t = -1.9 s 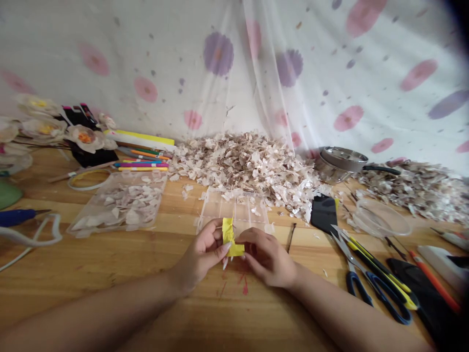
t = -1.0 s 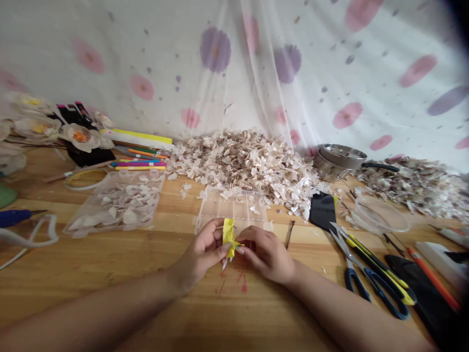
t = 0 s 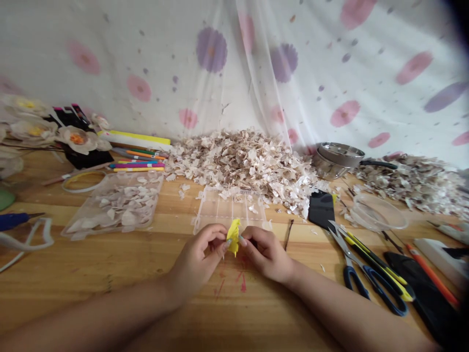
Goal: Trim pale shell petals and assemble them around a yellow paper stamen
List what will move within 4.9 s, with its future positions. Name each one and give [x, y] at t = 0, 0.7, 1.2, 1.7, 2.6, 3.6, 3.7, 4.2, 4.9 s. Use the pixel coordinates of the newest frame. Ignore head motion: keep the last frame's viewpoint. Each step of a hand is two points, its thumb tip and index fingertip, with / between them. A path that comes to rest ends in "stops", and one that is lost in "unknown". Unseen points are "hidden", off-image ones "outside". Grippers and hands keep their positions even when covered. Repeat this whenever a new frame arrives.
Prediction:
yellow fringed paper strip: [233, 238] [238, 290] [230, 307] [223, 309] [233, 261] [234, 247] [235, 247] [235, 248] [230, 250]
left hand: [229, 243]/[230, 236] [238, 263]/[235, 330] unknown
right hand: [242, 242]/[241, 250] [247, 278]/[246, 289] [248, 300]/[252, 313] [242, 288]/[240, 289] [245, 252]/[240, 257] [244, 247]/[244, 256] [246, 250]/[244, 257] [244, 253]/[238, 254] [240, 241]/[240, 253]

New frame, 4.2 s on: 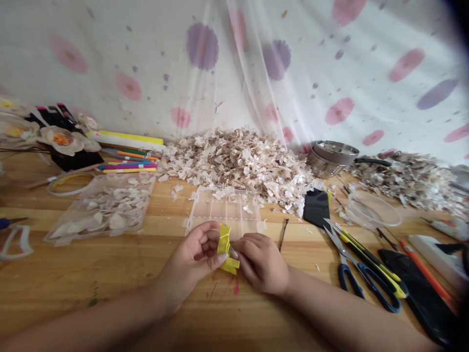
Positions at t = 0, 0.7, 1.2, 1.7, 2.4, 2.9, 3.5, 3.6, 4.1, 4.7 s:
yellow fringed paper strip: [226, 250] [222, 252] [229, 267] [226, 299] [222, 283] [220, 267] [224, 245] [226, 243] [221, 242] [222, 241]
left hand: [227, 252]/[221, 226] [210, 261]/[228, 259] [222, 243]/[223, 287] [225, 256]/[215, 310] [215, 271]/[214, 303] [230, 253]/[222, 264] [224, 246]/[222, 253] [227, 248]/[225, 252] [226, 243]/[223, 259] [223, 246]/[220, 261]
right hand: [235, 255]/[229, 256] [232, 243]/[232, 255] [234, 265]/[226, 262] [226, 286]/[223, 281] [228, 281]/[225, 279] [233, 260]/[227, 257] [232, 244]/[232, 257] [233, 242]/[232, 254] [233, 258]/[223, 258] [227, 252]/[224, 257]

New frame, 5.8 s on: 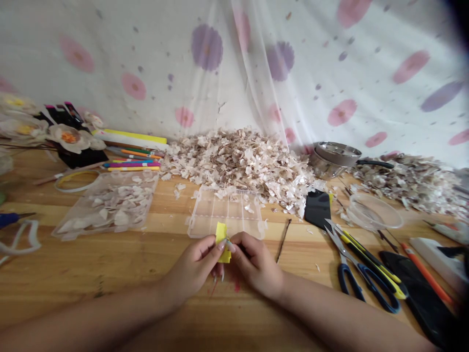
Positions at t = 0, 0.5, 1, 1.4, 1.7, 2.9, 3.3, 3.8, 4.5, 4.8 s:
yellow fringed paper strip: [223, 242] [221, 240] [224, 242] [227, 249] [229, 250] [226, 243] stops
left hand: [227, 243]/[224, 257] [226, 239]/[223, 256] [227, 243]/[223, 259] [230, 250]/[228, 263] [232, 255]/[227, 268] [229, 247]/[223, 261] stops
right hand: [230, 247]/[227, 253] [232, 245]/[232, 252] [233, 245]/[236, 260] [232, 247]/[236, 266] [235, 240]/[240, 257] [234, 240]/[236, 252] [234, 242]/[242, 261] [234, 245]/[234, 251] [234, 247]/[245, 262] [233, 251]/[240, 260]

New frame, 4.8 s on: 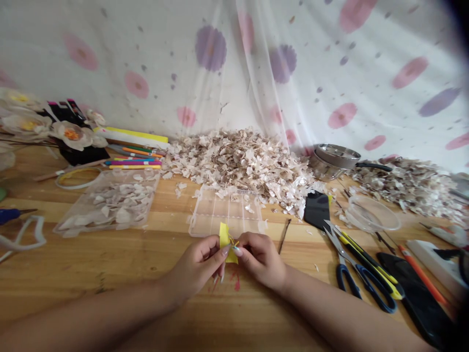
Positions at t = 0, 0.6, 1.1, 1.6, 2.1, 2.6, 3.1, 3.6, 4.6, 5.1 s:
right hand: [234, 250]/[241, 259] [238, 239]/[237, 251] [234, 243]/[235, 251] [241, 240]/[241, 256] [236, 240]/[244, 256] [235, 244]/[232, 248] [235, 240]/[244, 258] [231, 246]/[232, 252] [233, 245]/[243, 259] [232, 249]/[232, 254]

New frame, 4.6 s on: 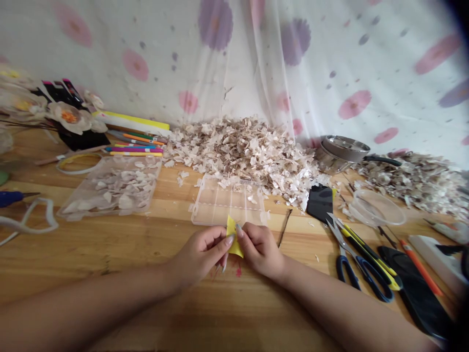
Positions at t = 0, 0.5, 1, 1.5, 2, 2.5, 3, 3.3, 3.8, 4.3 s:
yellow fringed paper strip: [233, 238] [230, 237] [232, 244] [231, 240] [231, 237] [222, 224] stops
left hand: [234, 239]/[224, 256] [232, 236]/[225, 252] [233, 240]/[226, 255] [232, 238]/[224, 254] [231, 237]/[225, 252] [222, 226]/[217, 242] [223, 226]/[220, 240] stops
right hand: [236, 234]/[246, 248] [234, 237]/[234, 242] [234, 237]/[243, 253] [235, 233]/[239, 246] [237, 231]/[241, 244] [239, 232]/[235, 237] [233, 239]/[230, 232] [232, 238]/[231, 228] [232, 239]/[230, 227] [229, 241]/[227, 230]

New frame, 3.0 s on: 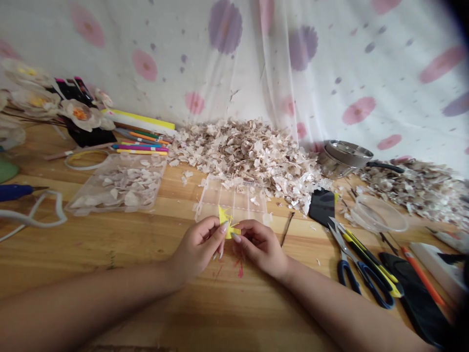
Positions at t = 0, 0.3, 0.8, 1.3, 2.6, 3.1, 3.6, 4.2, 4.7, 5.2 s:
right hand: [236, 239]/[234, 232] [235, 238]/[235, 228] [236, 239]/[234, 228] [233, 241]/[231, 230] [236, 241]/[233, 233] [238, 239]/[238, 237] [234, 240]/[232, 233] [234, 239]/[232, 234] [235, 238]/[234, 235] [238, 235]/[240, 245]

